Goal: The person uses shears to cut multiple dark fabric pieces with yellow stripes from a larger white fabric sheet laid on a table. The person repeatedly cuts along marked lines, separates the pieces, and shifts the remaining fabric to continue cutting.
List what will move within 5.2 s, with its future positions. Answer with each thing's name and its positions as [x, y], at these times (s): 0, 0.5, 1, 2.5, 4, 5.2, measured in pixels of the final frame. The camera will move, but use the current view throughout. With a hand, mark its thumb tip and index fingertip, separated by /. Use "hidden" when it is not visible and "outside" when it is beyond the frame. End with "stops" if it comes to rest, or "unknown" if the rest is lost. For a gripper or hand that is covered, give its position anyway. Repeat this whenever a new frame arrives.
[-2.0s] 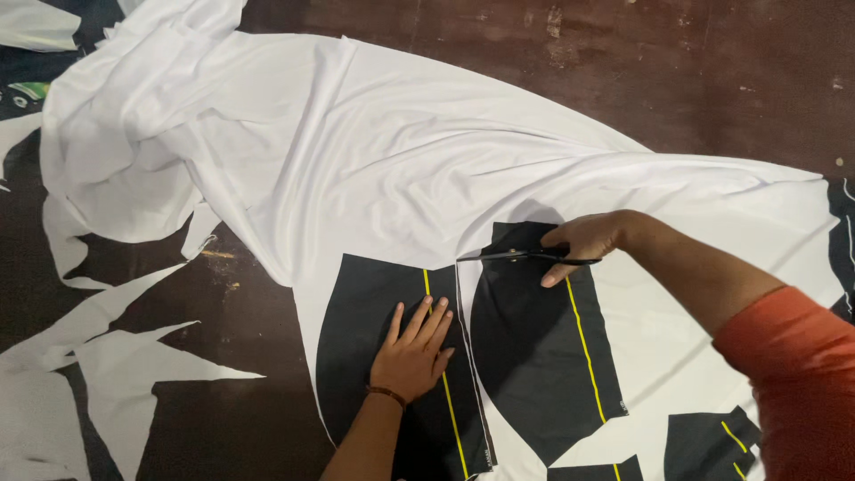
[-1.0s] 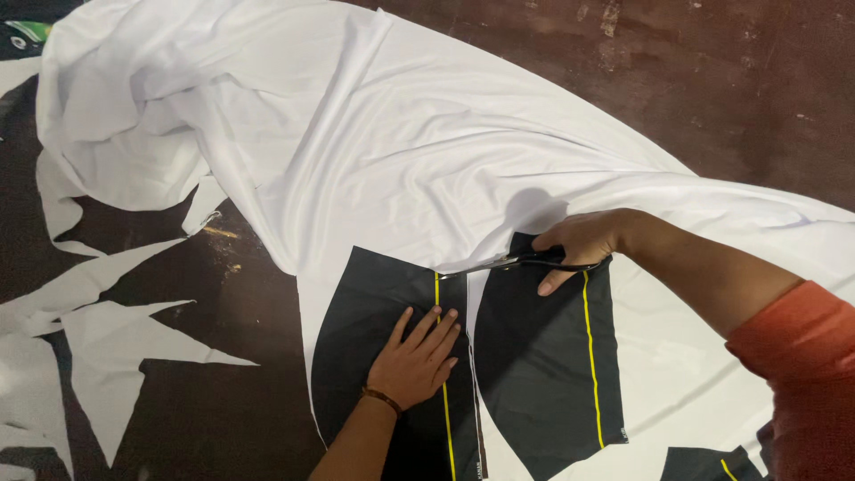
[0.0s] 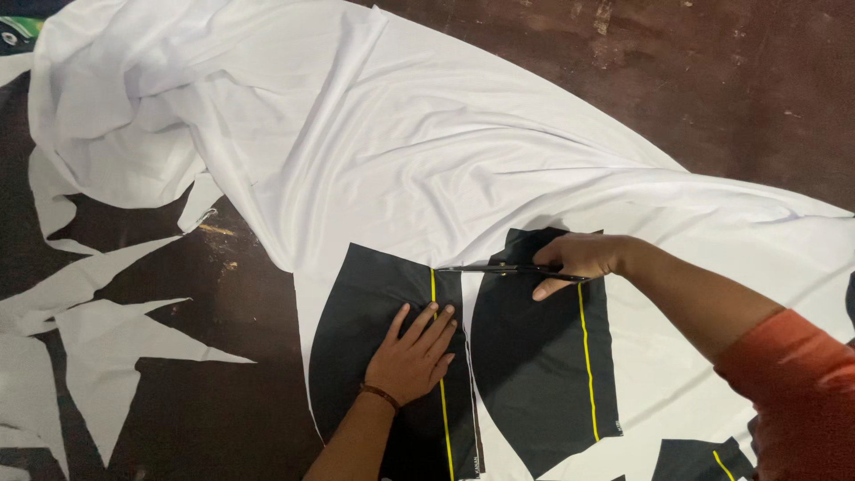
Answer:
black shears: [514, 270] [490, 292] [491, 296] [449, 284] [498, 385] outside
large white fabric sheet with dark printed panels: [490, 184] [490, 184] [490, 184] [490, 184] [490, 184] [482, 202]
left hand: [454, 354]/[457, 322] [452, 356]/[456, 324] [452, 357]/[454, 325] [448, 357]/[452, 323] [453, 354]/[453, 311] [287, 371]/[294, 370]
right hand: [535, 298]/[562, 277] [503, 331]/[532, 320] [497, 333]/[529, 321] [450, 318]/[483, 309] [476, 427]/[485, 416] outside

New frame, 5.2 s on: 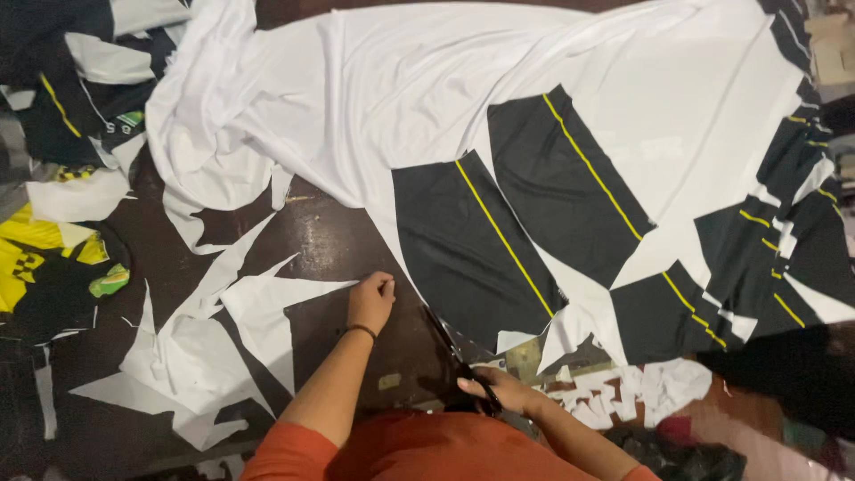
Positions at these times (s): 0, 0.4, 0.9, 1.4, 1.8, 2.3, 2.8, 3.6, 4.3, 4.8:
black shears: [465, 365] [434, 340] [439, 346] [442, 345] [439, 335] [428, 329] [415, 312] [402, 291] [399, 270] [401, 258]
left hand: [390, 282]/[394, 283] [401, 272]/[397, 270] [399, 278]/[383, 266] [403, 276]/[378, 260] [402, 281]/[379, 266] [396, 279]/[376, 237] [396, 282]/[380, 237] [386, 281]/[380, 234] [377, 266]/[375, 230] [377, 233]/[375, 202]
right hand: [458, 380]/[469, 394] [425, 351]/[438, 366] [421, 354]/[438, 367] [426, 355]/[440, 367] [418, 346]/[435, 357] [408, 338]/[424, 352] [397, 324]/[412, 338] [387, 296]/[396, 316] [384, 279]/[394, 300] [383, 270]/[395, 289]

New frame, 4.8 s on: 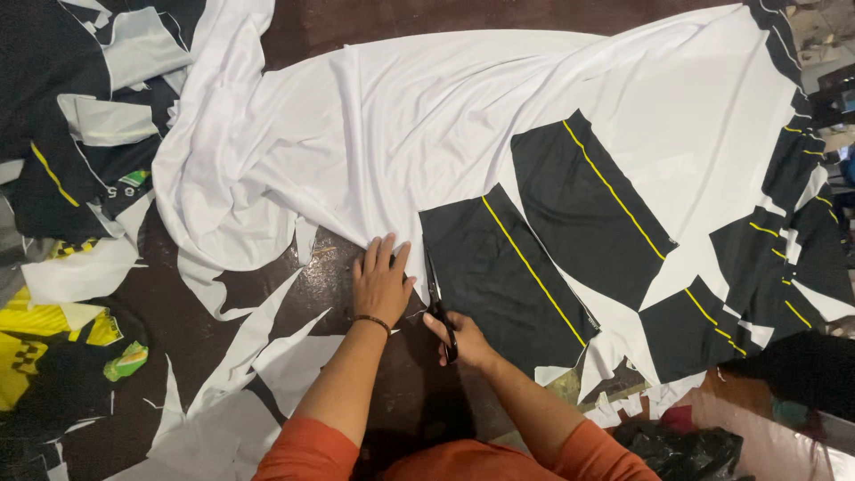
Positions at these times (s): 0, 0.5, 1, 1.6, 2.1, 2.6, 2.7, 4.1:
black shears: [438, 301] [435, 282] [437, 285] [523, 336] [556, 373] [665, 341] [671, 341] [549, 80]
large white fabric sheet with dark printed panels: [490, 131] [490, 131] [490, 130] [492, 124] [538, 127] [512, 120] [510, 120] [545, 115]
dark fabric piece with yellow stripe: [502, 282] [502, 282] [502, 282] [483, 303] hidden hidden hidden hidden
left hand: [413, 278]/[407, 245] [411, 279]/[401, 244] [396, 266]/[386, 231] [476, 365]/[488, 322] [249, 236]/[204, 228] [566, 208]/[562, 184] [569, 200]/[567, 173] [492, 28]/outside
right hand: [423, 317]/[434, 333] [417, 294]/[428, 312] [423, 304]/[438, 321] [499, 362]/[502, 360] [537, 395]/[542, 393] [648, 370]/[663, 367] [651, 366]/[667, 366] [541, 120]/[552, 115]

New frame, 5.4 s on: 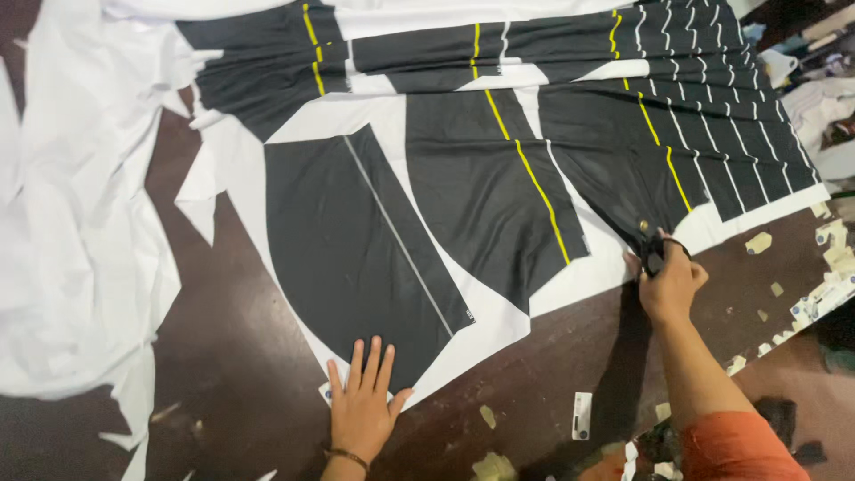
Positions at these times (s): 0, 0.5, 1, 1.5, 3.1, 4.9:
black shears: [647, 234] [656, 384] outside outside [703, 385] hidden
large white fabric sheet with dark printed panels: [401, 147] [420, 197] [426, 245] [426, 245] hidden [389, 109]
left hand: [415, 396]/[394, 349] outside/[426, 461] outside outside unknown
right hand: [650, 268]/[660, 244] [638, 408]/[647, 393] outside outside [673, 406]/[690, 408] unknown

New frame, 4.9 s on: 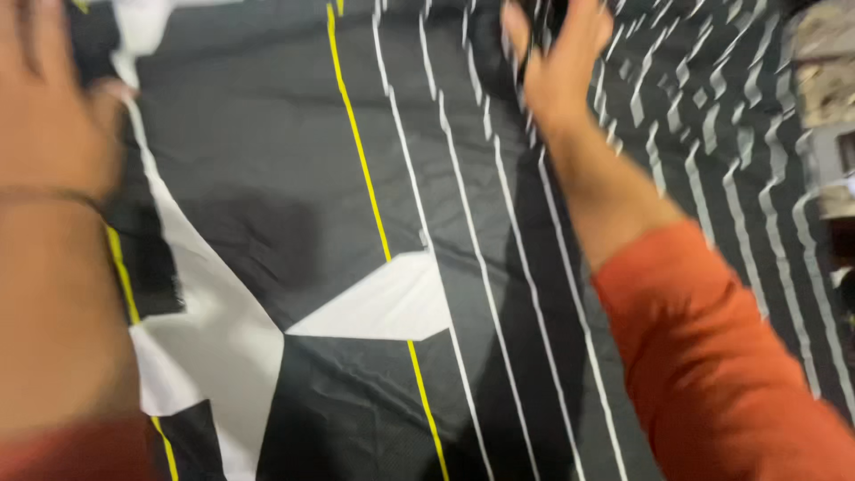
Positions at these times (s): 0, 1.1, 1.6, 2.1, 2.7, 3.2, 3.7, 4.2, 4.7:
large white fabric sheet with dark printed panels: [361, 240] outside stops
left hand: [117, 85]/outside outside outside outside outside outside outside outside outside

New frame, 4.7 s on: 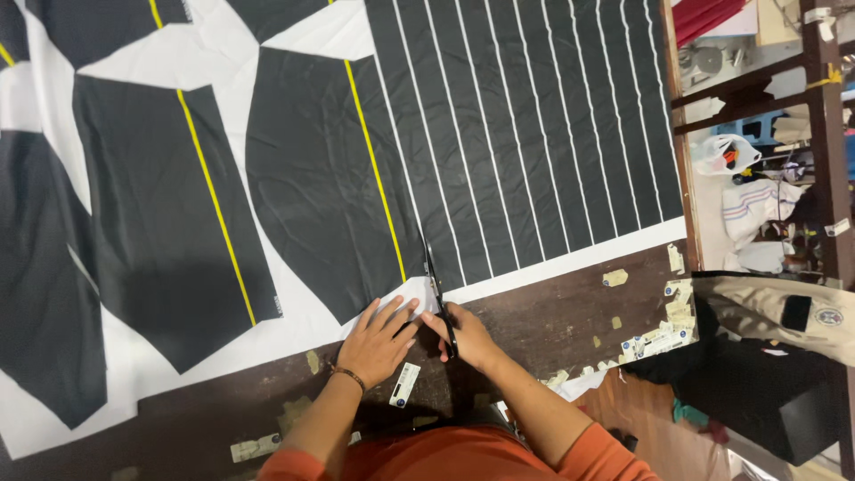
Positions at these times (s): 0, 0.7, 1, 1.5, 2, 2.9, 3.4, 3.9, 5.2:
black shears: [437, 290] [431, 266] [428, 256] [423, 239] [420, 223] [412, 192] [410, 174] [406, 158] [391, 112]
left hand: [415, 340]/[419, 322] [410, 267]/[408, 228] stops
right hand: [420, 313]/[434, 328] [411, 295]/[430, 311] [410, 286]/[427, 302] [407, 267]/[422, 284] [403, 247]/[420, 267] [391, 213]/[408, 233] [392, 198]/[408, 218] [388, 181]/[405, 204] [373, 128]/[393, 154]

